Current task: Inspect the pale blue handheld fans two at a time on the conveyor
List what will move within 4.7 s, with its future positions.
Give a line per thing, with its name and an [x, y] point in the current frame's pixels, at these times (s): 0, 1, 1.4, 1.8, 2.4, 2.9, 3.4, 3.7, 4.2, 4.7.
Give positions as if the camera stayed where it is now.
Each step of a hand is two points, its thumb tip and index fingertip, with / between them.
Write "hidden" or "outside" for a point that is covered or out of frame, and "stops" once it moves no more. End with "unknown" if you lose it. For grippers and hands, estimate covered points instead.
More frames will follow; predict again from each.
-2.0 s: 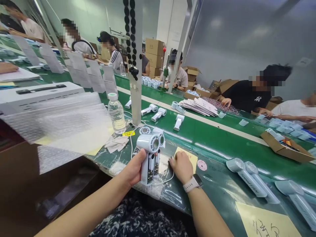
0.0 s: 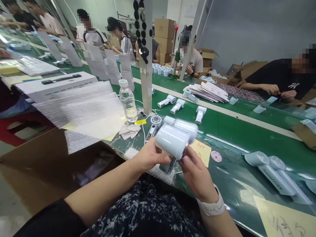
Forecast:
pale blue handheld fan: [170, 145] [172, 144] [167, 145] [163, 143] [167, 144] [170, 147] [173, 152] [173, 153] [176, 156] [182, 157]
pale blue handheld fan: [185, 134] [194, 154] [194, 155] [192, 159] [193, 157] [194, 158] [195, 162] [194, 160] [198, 165] [199, 164]
left hand: [168, 155]/[176, 143] [176, 160]/[177, 148] [174, 161]/[175, 146] [170, 152]/[172, 143] [173, 155]/[172, 149] [177, 156]/[172, 145] [172, 155]/[174, 146] [180, 165]/[179, 149] [176, 153]/[182, 155] [180, 166]/[181, 153]
right hand: [184, 155]/[181, 144] [189, 161]/[188, 148] [190, 162]/[187, 152] [191, 162]/[186, 155] [193, 160]/[187, 153] [198, 156]/[189, 155] [202, 155]/[190, 153] [201, 154]/[191, 156] [203, 155]/[192, 160] [204, 154]/[196, 152]

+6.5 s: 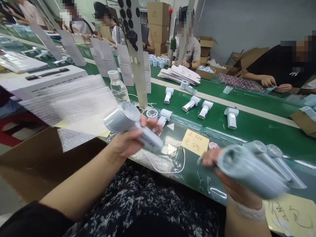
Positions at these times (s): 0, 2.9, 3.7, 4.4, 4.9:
pale blue handheld fan: [205, 109] [168, 129] [140, 131] [145, 133] [144, 134]
pale blue handheld fan: [232, 117] [186, 136] [158, 121] [162, 124] [162, 125]
white charging cable: [168, 172] [168, 172] [149, 191] [154, 185] [154, 179]
left hand: [147, 138]/[144, 134] [172, 131]/[182, 133] [125, 125]/[154, 130] [129, 128]/[158, 137] [127, 132]/[157, 139]
right hand: [226, 169]/[217, 164] [187, 143]/[187, 138] [159, 168]/[158, 169] [159, 165]/[158, 175] [166, 155]/[166, 173]

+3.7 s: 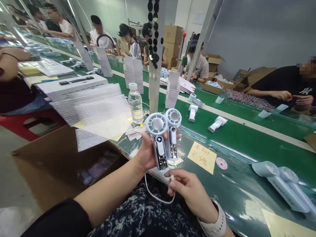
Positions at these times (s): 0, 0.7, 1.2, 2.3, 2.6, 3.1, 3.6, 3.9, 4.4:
pale blue handheld fan: [159, 140] [164, 141] [164, 142] [150, 152] [151, 150] [149, 151] [94, 172] [96, 169] [133, 170]
pale blue handheld fan: [173, 132] [177, 135] [177, 136] [162, 153] [163, 152] [161, 153] [115, 167] [116, 165] [153, 173]
pale blue handheld fan: [218, 124] [218, 124] [218, 124] [218, 124] [209, 113] [191, 141] [194, 140] stops
pale blue handheld fan: [193, 113] [193, 113] [193, 113] [193, 113] [200, 113] [181, 146] [188, 144] stops
white charging cable: [158, 199] [163, 194] [162, 188] [176, 189] stops
small white wiping cloth: [135, 132] [135, 132] [135, 132] [135, 132] [135, 132] [135, 132] [135, 134] [142, 131] [155, 158]
left hand: [145, 132]/[168, 139] [151, 136]/[172, 146] [149, 139]/[171, 148] [145, 143]/[158, 157] [147, 141]/[158, 156] [145, 142]/[156, 158] [90, 169]/[113, 180] [95, 162]/[116, 171] [145, 153]/[147, 180]
right hand: [168, 178]/[166, 178] [170, 174]/[167, 184] [177, 165]/[175, 183] [211, 126]/[215, 125] [203, 124]/[207, 125] [189, 157]/[195, 156] [142, 131]/[140, 131] [154, 121]/[151, 122] [147, 161]/[140, 148]

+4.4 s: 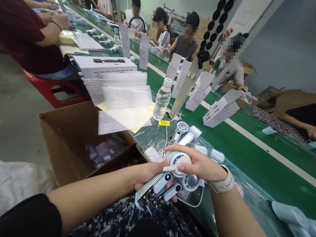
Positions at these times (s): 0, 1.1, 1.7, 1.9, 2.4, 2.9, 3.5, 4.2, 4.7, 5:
pale blue handheld fan: [163, 178] [201, 198] [217, 170] [214, 170] [201, 166] [198, 162] [205, 168] [195, 170] [208, 179] [204, 177]
pale blue handheld fan: [180, 186] hidden [255, 198] [244, 190] [229, 185] [227, 190] [230, 191] [227, 190] [225, 192] [231, 200]
small white wiping cloth: [175, 165] [162, 136] stops
left hand: [171, 159]/[168, 188] [190, 204]/[198, 185] [228, 193]/[221, 174] [225, 195]/[215, 177] [212, 189]/[206, 171] [207, 172]/[200, 165] [213, 182]/[207, 172] [202, 164]/[195, 163] [214, 188]/[209, 170] [212, 184]/[203, 180]

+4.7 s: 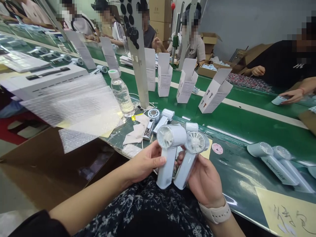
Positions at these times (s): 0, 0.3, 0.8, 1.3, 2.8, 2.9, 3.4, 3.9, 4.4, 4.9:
pale blue handheld fan: [168, 153] [166, 153] [174, 157] [172, 155] [123, 138] [143, 148] [197, 159] [262, 172] outside outside
pale blue handheld fan: [190, 158] [195, 162] [199, 159] [194, 162] hidden [255, 192] [219, 159] [292, 181] outside outside
pale blue handheld fan: [192, 128] [192, 128] [192, 128] [192, 128] [192, 128] [192, 128] [192, 128] [192, 128] [192, 128] [194, 140]
pale blue handheld fan: [151, 123] [151, 123] [151, 123] [151, 123] [151, 123] [151, 123] [151, 123] [151, 123] [150, 120] [134, 119]
left hand: [169, 159]/[172, 146] [167, 157]/[170, 156] [171, 167]/[178, 144] [170, 168]/[174, 144] [122, 168]/[135, 160] [154, 147]/[158, 146] unknown
right hand: [197, 150]/[185, 149] [199, 152]/[188, 158] [206, 152]/[197, 146] [201, 155]/[196, 147] unknown

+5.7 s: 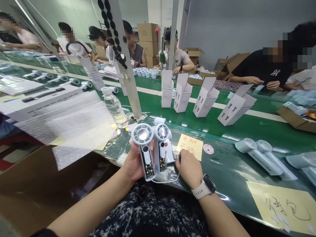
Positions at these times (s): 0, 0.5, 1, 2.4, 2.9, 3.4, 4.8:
pale blue handheld fan: [162, 145] [128, 135] [106, 136] [177, 148] [167, 149] [165, 151] [157, 153]
pale blue handheld fan: [145, 149] [130, 142] [122, 145] [152, 145] [155, 150] [151, 149] [150, 151]
white charging cable: [164, 182] [145, 192] [135, 196] [164, 173] stops
left hand: [133, 141]/[153, 150] [117, 135]/[144, 143] [111, 142]/[142, 146] [153, 144]/[161, 149] [164, 166]/[164, 156] [160, 166]/[160, 153] [156, 150]/[157, 145]
right hand: [179, 158]/[180, 159] [147, 178]/[151, 184] [146, 170]/[147, 184] [183, 153]/[182, 149] [179, 161]/[178, 151] [179, 161]/[177, 151] [184, 152]/[175, 153]

